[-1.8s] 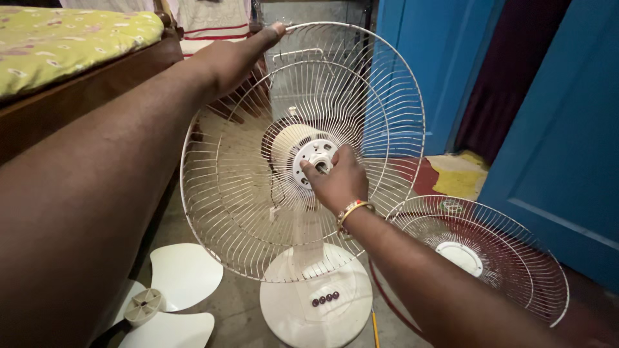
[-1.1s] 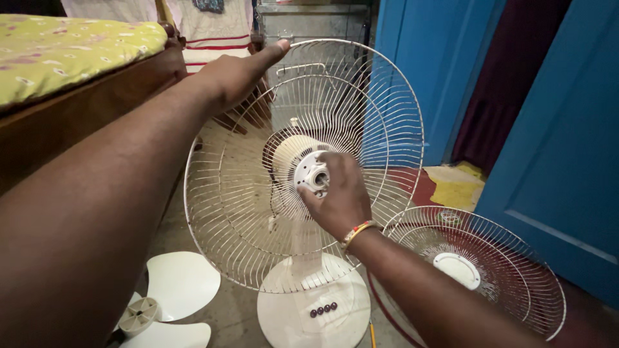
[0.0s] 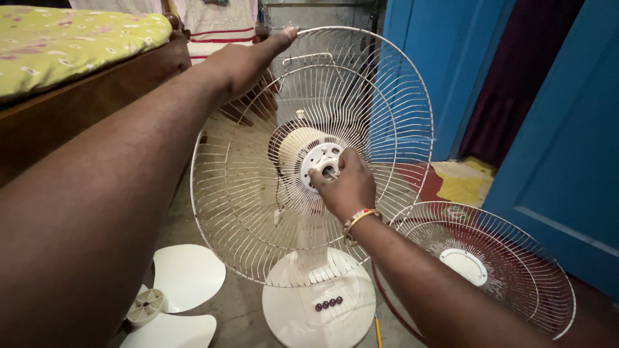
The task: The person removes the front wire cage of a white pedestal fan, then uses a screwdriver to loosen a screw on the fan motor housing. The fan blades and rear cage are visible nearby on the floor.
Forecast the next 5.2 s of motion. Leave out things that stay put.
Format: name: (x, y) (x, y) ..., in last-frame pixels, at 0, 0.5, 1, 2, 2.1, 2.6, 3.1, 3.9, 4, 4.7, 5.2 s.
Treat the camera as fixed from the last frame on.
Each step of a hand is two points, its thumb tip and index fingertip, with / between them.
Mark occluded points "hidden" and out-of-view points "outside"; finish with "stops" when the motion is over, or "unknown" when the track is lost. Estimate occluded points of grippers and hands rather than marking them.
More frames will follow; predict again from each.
left hand: (290, 33)/(275, 54) (294, 34)/(270, 75) (299, 37)/(268, 58) (300, 48)/(270, 96) (304, 47)/(270, 100) (319, 48)/(281, 59) (313, 44)/(282, 71) (308, 44)/(284, 70) (309, 42)/(285, 65) (277, 77)/(273, 88) (291, 74)/(296, 75)
right hand: (311, 174)/(340, 167) (323, 185)/(326, 161) (314, 180)/(339, 163) (312, 175)/(344, 167) (311, 180)/(337, 171) (311, 185)/(338, 154) (317, 185)/(332, 161) (320, 189)/(344, 156) (319, 198)/(339, 164) (315, 187)/(334, 157) (326, 187)/(356, 174)

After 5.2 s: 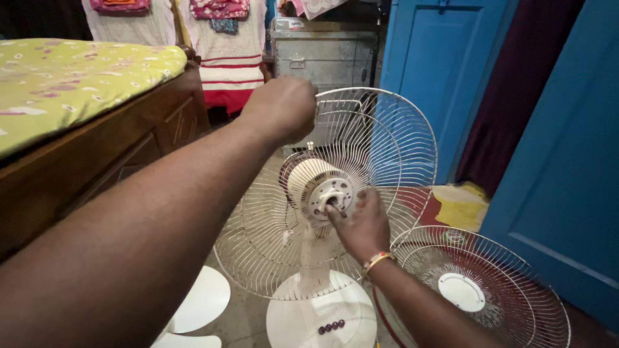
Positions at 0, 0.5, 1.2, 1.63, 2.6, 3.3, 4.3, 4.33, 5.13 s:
right hand: (329, 213)/(358, 200) (323, 213)/(331, 188) (324, 212)/(342, 189) (320, 216)/(338, 185) (321, 213)/(350, 199) (343, 216)/(327, 198) (324, 204)/(348, 198) (325, 206)/(347, 195) (318, 210)/(341, 187)

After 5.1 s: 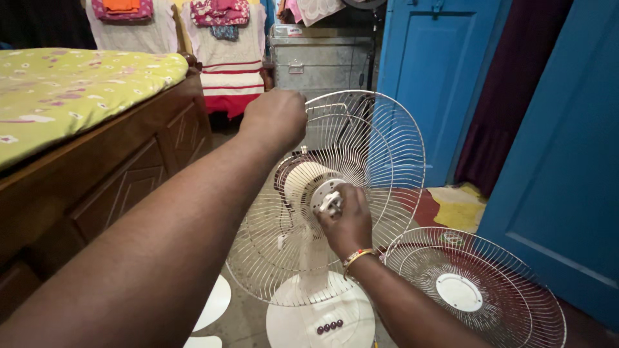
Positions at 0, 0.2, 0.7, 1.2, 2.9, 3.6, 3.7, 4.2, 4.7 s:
white wire fan cage with open ring hub: (327, 198) (327, 198) (331, 197) (327, 198) (335, 201) (318, 203) (320, 200) (320, 203) (335, 212)
white plastic lock nut: (331, 203) (336, 205) (338, 209) (332, 207) outside hidden hidden hidden hidden
left hand: (293, 116)/(297, 115) (292, 115)/(297, 113) (293, 115)/(296, 115) (292, 117)/(296, 115) (301, 113)/(303, 112) (282, 124)/(277, 122) (283, 121)/(277, 119) (284, 122)/(284, 118) (297, 128)/(298, 124)
right hand: (316, 212)/(338, 190) (320, 217)/(340, 196) (341, 237)/(364, 227) (326, 217)/(344, 201) unknown

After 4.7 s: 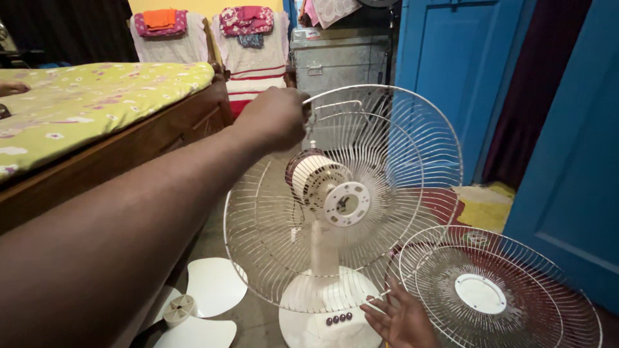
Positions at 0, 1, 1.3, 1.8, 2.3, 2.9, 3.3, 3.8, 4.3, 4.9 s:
white wire fan cage with open ring hub: (345, 202) (478, 194) (486, 200) (482, 230) (455, 256) (452, 265) (453, 273) (453, 273) (450, 266) (450, 266)
left hand: (303, 118)/(305, 115) (394, 121)/(380, 142) (385, 162)/(381, 177) (388, 223)/(393, 229) (381, 271)/(388, 281) (392, 282)/(393, 293) (403, 295)/(402, 307) (417, 301)/(405, 300) (367, 314)/(357, 311) (322, 274)/(302, 263)
right hand: (398, 279)/(390, 289) (497, 292)/(473, 300) (549, 306)/(526, 316) (588, 314)/(590, 335) (596, 311)/(570, 296) (571, 313)/(538, 313) (540, 304)/(508, 304) (492, 293)/(466, 296) (410, 301)/(409, 306) (375, 321)/(381, 326)

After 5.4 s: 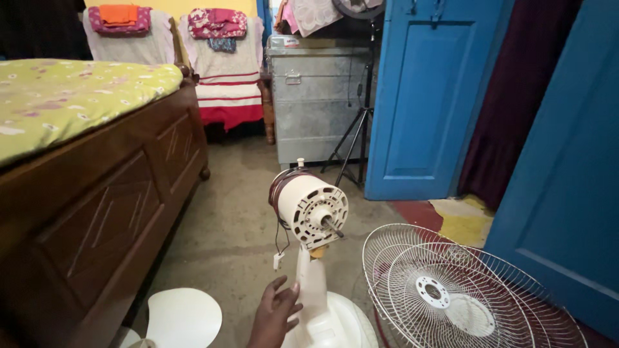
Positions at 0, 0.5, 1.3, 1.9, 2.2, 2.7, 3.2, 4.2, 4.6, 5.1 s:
yellow screwdriver with green handle: hidden (374, 319) (376, 288) (375, 286) (375, 286) (373, 282) (373, 282) (375, 274) stops
left hand: (297, 285)/(285, 280) (324, 234)/(307, 225) (326, 244)/(313, 238) (325, 245)/(310, 240) (327, 246)/(308, 242) (326, 244)/(307, 241) (326, 250)/(303, 238) (308, 162)/(305, 158) (326, 176)/(330, 187) (327, 186)/(334, 188)

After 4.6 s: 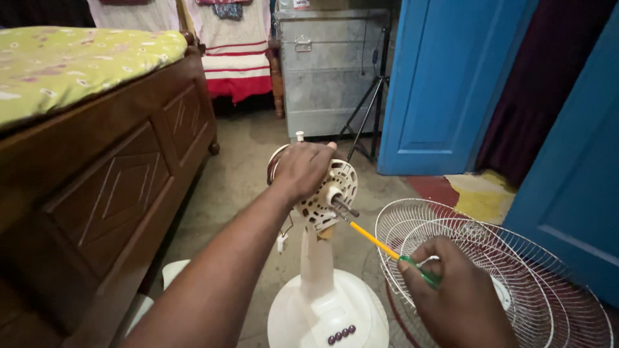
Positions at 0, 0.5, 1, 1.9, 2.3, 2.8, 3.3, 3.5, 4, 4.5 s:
right hand: (401, 269)/(420, 267) (405, 266)/(412, 270) (395, 275)/(410, 265) (398, 268)/(420, 278) (391, 271)/(419, 274) (414, 259)/(423, 275) (394, 265)/(413, 259) (401, 260)/(415, 270) (394, 266)/(418, 266) (408, 253)/(426, 272)

